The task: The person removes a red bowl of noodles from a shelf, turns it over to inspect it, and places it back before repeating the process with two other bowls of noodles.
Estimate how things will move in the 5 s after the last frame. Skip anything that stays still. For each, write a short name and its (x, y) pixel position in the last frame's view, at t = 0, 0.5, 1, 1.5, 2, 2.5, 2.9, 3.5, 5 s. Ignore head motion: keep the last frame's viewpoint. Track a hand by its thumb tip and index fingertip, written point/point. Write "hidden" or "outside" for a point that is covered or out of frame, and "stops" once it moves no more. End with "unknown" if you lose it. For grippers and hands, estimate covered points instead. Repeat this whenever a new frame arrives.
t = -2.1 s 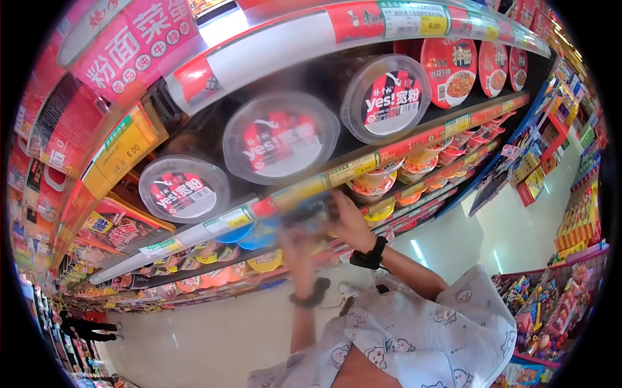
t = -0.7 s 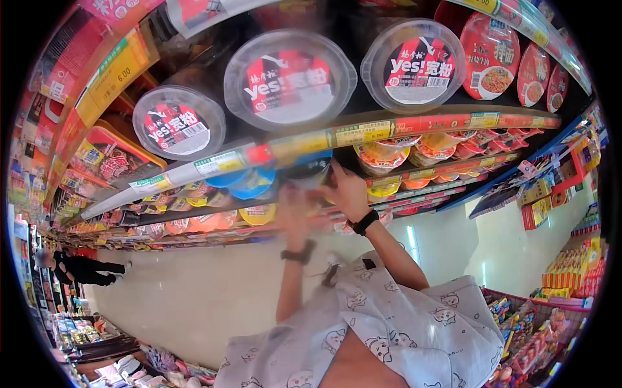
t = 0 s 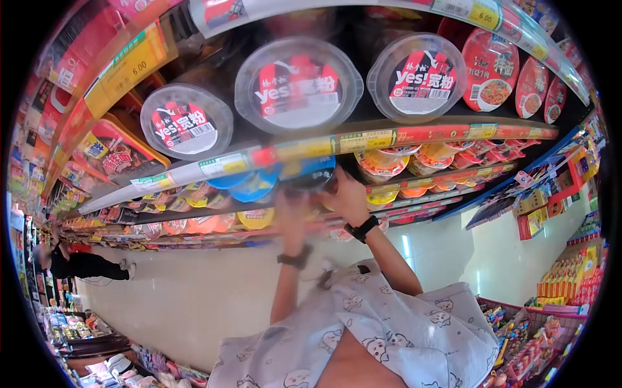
left hand: (303, 196)/(282, 183) (308, 194)/(287, 182) (350, 231)/(350, 225) (468, 226)/(468, 220) (509, 225)/(511, 222) (524, 201)/(525, 199) (536, 211)/(537, 208) (561, 226)/(562, 227) (546, 187)/(542, 187)
right hand: (319, 195)/(332, 160) (318, 193)/(336, 153) (412, 247)/(407, 237) (477, 255)/(476, 247) (509, 249)/(509, 245) (526, 216)/(526, 212) (542, 224)/(542, 218) (560, 237)/(561, 235) (557, 190)/(555, 191)

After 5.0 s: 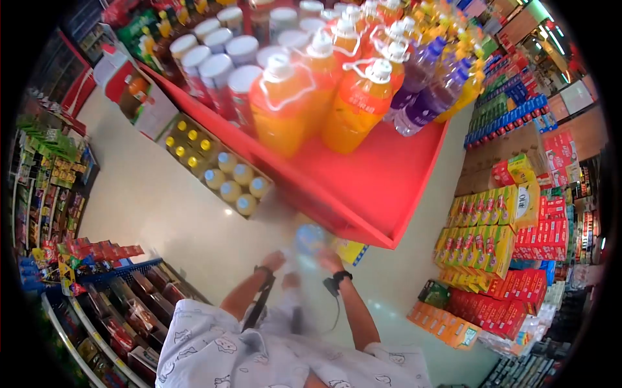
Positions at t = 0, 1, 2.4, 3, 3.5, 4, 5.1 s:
blue and black noodle bowl: (311, 239) (272, 280) outside outside outside hidden hidden
left hand: (286, 258)/(283, 255) (256, 295)/(254, 299) outside outside outside unknown
right hand: (318, 253)/(317, 253) (283, 283)/(285, 278) outside outside unknown

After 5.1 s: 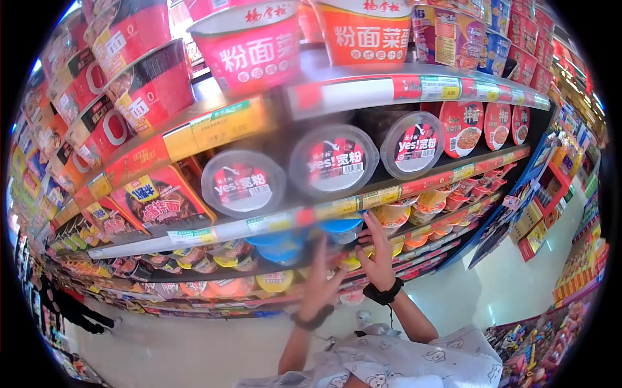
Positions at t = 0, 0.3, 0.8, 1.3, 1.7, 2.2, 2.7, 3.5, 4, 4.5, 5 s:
blue and black noodle bowl: (340, 229) (332, 232) (328, 235) (328, 235) (328, 235) (328, 235) (328, 235) (328, 235) (328, 235) hidden hidden
red BIG noodle bowl: (462, 128) (462, 128) (462, 128) (462, 128) (459, 125) (470, 126) (476, 139) (512, 292) (524, 285) (554, 272) (565, 253)
left hand: (347, 268)/(327, 237) (349, 272)/(326, 241) (339, 268)/(317, 242) (411, 248)/(411, 238) (469, 182)/(469, 162) (471, 176)/(465, 155) (479, 199)/(462, 169) (491, 306)/(484, 290) (513, 290)/(506, 278) (548, 262)/(545, 258) (558, 244)/(553, 243)
right hand: (360, 249)/(367, 214) (355, 256)/(360, 220) (358, 262)/(353, 240) (459, 204)/(456, 195) (475, 147)/(484, 133) (477, 147)/(484, 136) (486, 172)/(496, 158) (525, 301)/(530, 292) (535, 282)/(539, 272) (559, 279)/(560, 277) (569, 260)/(570, 261)

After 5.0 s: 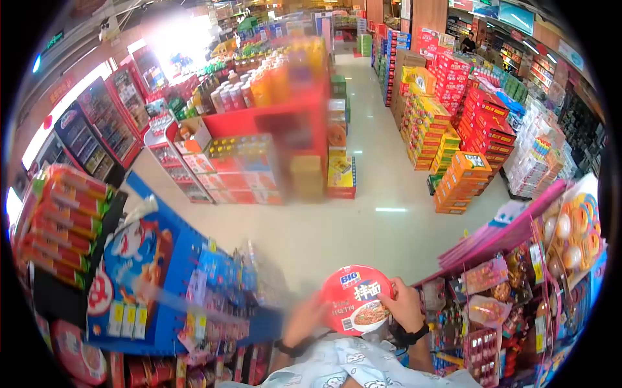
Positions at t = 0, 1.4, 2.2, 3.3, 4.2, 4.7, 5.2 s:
red BIG noodle bowl: (357, 300) (331, 130) (298, 82) (302, 90) (299, 97) stops
left hand: (327, 302)/(323, 290) (315, 130)/(314, 131) (292, 86)/(290, 86) (303, 100)/(298, 93) (281, 169)/(275, 175) (296, 247)/(294, 252) (273, 324)/(270, 330)
right hand: (379, 296)/(388, 286) (346, 129)/(348, 127) (312, 87)/(313, 84) (311, 99)/(311, 96) (260, 149)/(258, 151) (288, 238)/(286, 244) (267, 325)/(266, 328)

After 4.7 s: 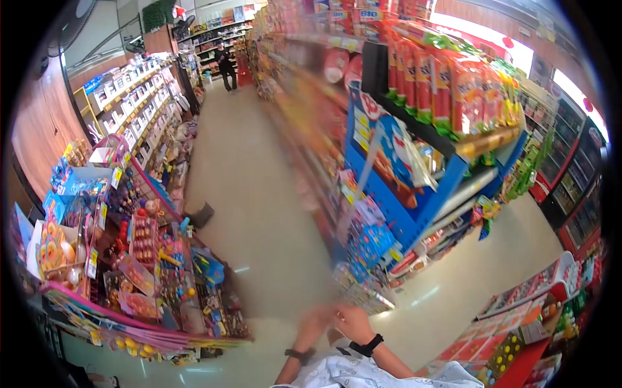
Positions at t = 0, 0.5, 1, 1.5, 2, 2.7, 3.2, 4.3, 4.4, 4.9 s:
red BIG noodle bowl: hidden (336, 65) (336, 65) (336, 65) (335, 66) (332, 66) (321, 63) (250, 157) (244, 166) (256, 254)
left hand: (327, 318)/(328, 313) (304, 240)/(305, 236) (278, 181)/(281, 181) (288, 107)/(294, 103) (321, 71)/(323, 60) (325, 75)/(328, 62) (302, 74)/(315, 63) (259, 155)/(265, 150) (253, 162)/(259, 159) (272, 238)/(283, 243)
right hand: (334, 315)/(332, 309) (305, 234)/(305, 232) (295, 169)/(296, 167) (317, 96)/(317, 91) (333, 83)/(335, 75) (324, 78)/(328, 69) (306, 82)/(310, 72) (236, 169)/(235, 164) (231, 180)/(230, 176) (243, 249)/(239, 254)

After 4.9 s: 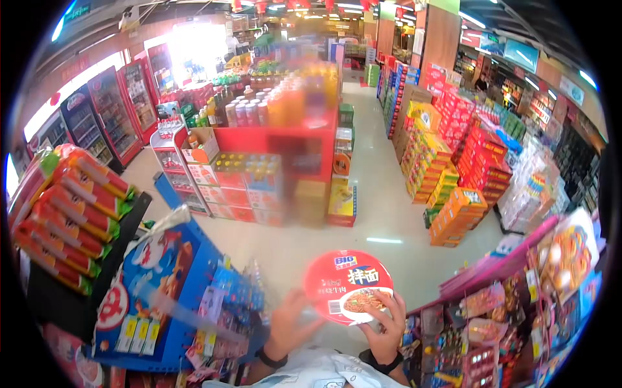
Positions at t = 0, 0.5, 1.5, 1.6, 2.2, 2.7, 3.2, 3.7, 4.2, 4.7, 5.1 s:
red BIG noodle bowl: (349, 287) (331, 197) (318, 119) (312, 112) (310, 105) (314, 104) (316, 103) (315, 108) hidden hidden hidden
left hand: (324, 319)/(316, 300) (325, 225)/(315, 209) (313, 134)/(308, 128) (309, 128)/(305, 123) (309, 117)/(305, 116) (315, 118)/(311, 118) (319, 119)/(315, 118) (311, 153)/(307, 156) (323, 232)/(316, 236) (337, 306)/(332, 309) (316, 386)/outside
right hand: (359, 326)/(366, 311) (348, 235)/(350, 219) (327, 135)/(327, 130) (320, 125)/(320, 120) (316, 117)/(317, 113) (320, 117)/(317, 111) (322, 118)/(319, 112) (311, 158)/(306, 158) (324, 222)/(319, 228) (339, 288)/(337, 295) (287, 371)/(283, 376)

